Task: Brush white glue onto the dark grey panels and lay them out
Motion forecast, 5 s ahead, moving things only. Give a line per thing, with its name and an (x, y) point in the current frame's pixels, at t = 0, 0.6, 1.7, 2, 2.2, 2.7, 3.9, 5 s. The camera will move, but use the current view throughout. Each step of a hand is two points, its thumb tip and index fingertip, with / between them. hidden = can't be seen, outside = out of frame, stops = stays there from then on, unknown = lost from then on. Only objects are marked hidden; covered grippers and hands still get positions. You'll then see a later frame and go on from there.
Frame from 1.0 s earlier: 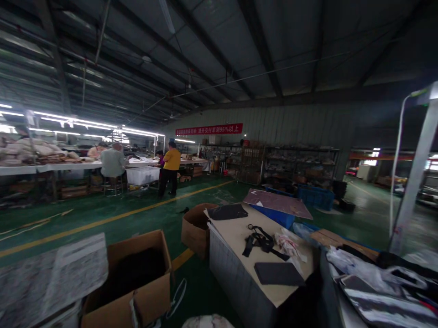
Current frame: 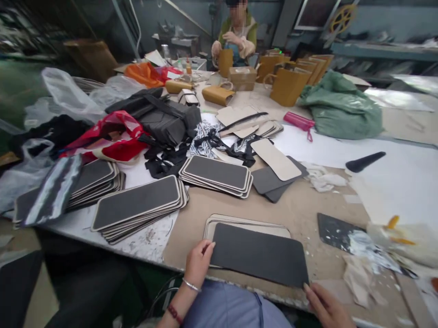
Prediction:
dark grey panel: (259, 255) (249, 247) (252, 248) (248, 246) (247, 247) (249, 247) stops
right hand: (304, 289)/(305, 297) (296, 267)/(297, 277) (292, 267)/(294, 276) (293, 266)/(293, 275) (294, 267)/(292, 273) (295, 266)/(292, 273) (294, 267)/(295, 277) (241, 247)/(244, 226)

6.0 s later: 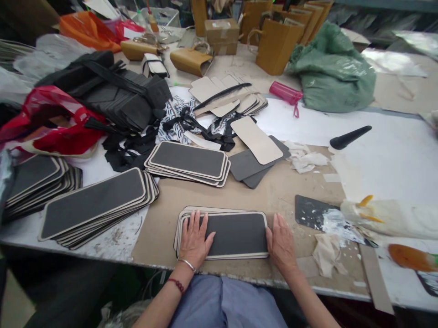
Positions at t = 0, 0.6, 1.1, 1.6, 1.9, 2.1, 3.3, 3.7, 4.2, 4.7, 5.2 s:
dark grey panel: (227, 234) (225, 234) (222, 241) (221, 237) (221, 244) (230, 242) (202, 240) (207, 241) (210, 238) stops
beige backing board: (227, 234) (225, 234) (223, 241) (221, 237) (221, 243) (230, 242) (203, 239) (208, 240) (210, 237) stops
right hand: (266, 230)/(271, 215) (260, 237)/(263, 242) (260, 237)/(260, 242) (257, 234)/(253, 237) (257, 234)/(252, 237) (267, 234)/(262, 231) (244, 241)/(248, 250) (248, 239)/(247, 241) (246, 234)/(248, 237) stops

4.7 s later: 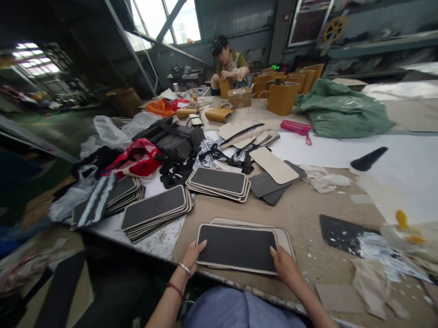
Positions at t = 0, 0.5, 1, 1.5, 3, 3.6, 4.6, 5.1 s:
dark grey panel: (237, 248) (236, 248) (236, 247) (235, 246) (235, 244) (238, 243) (217, 188) (212, 180)
beige backing board: (237, 248) (236, 248) (236, 247) (235, 246) (235, 244) (238, 243) (217, 188) (212, 180)
left hand: (208, 241)/(208, 239) (208, 241)/(208, 240) (200, 238)/(206, 239) (203, 240)/(207, 239) (201, 237)/(206, 237) (205, 239)/(209, 238) (192, 183)/(193, 184) unknown

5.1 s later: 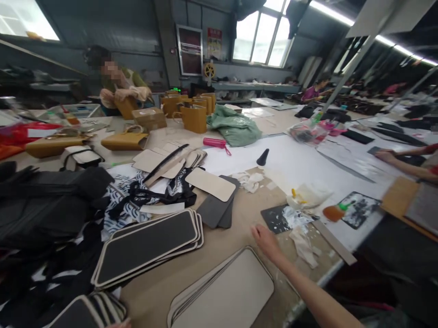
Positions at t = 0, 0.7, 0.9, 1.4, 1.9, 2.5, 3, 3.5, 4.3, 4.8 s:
dark grey panel with glue-streaked side: hidden hidden hidden hidden hidden outside (157, 263) (211, 299) (226, 304) (228, 301)
right hand: (253, 229)/(254, 236) (237, 252)/(239, 252) (189, 292)/(192, 293) unknown

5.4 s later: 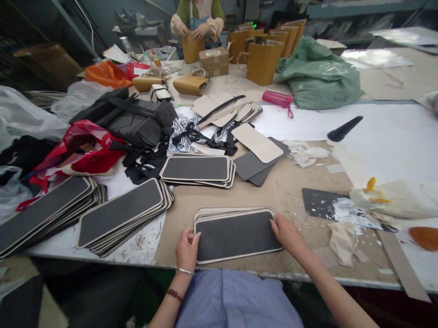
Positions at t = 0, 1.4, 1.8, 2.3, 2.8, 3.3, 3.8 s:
dark grey panel with glue-streaked side: (237, 235) (235, 237) (230, 238) (235, 236) (234, 236) (230, 238) (228, 237)
left hand: (200, 232)/(194, 231) (198, 233)/(193, 230) (198, 233)/(193, 229) (199, 233)/(193, 230) (198, 233)/(194, 230) (191, 249)/(197, 244) (205, 231)/(206, 233)
right hand: (272, 221)/(273, 225) (272, 220)/(273, 224) (247, 227)/(250, 214) (233, 238)/(236, 217) (252, 232)/(260, 212) stops

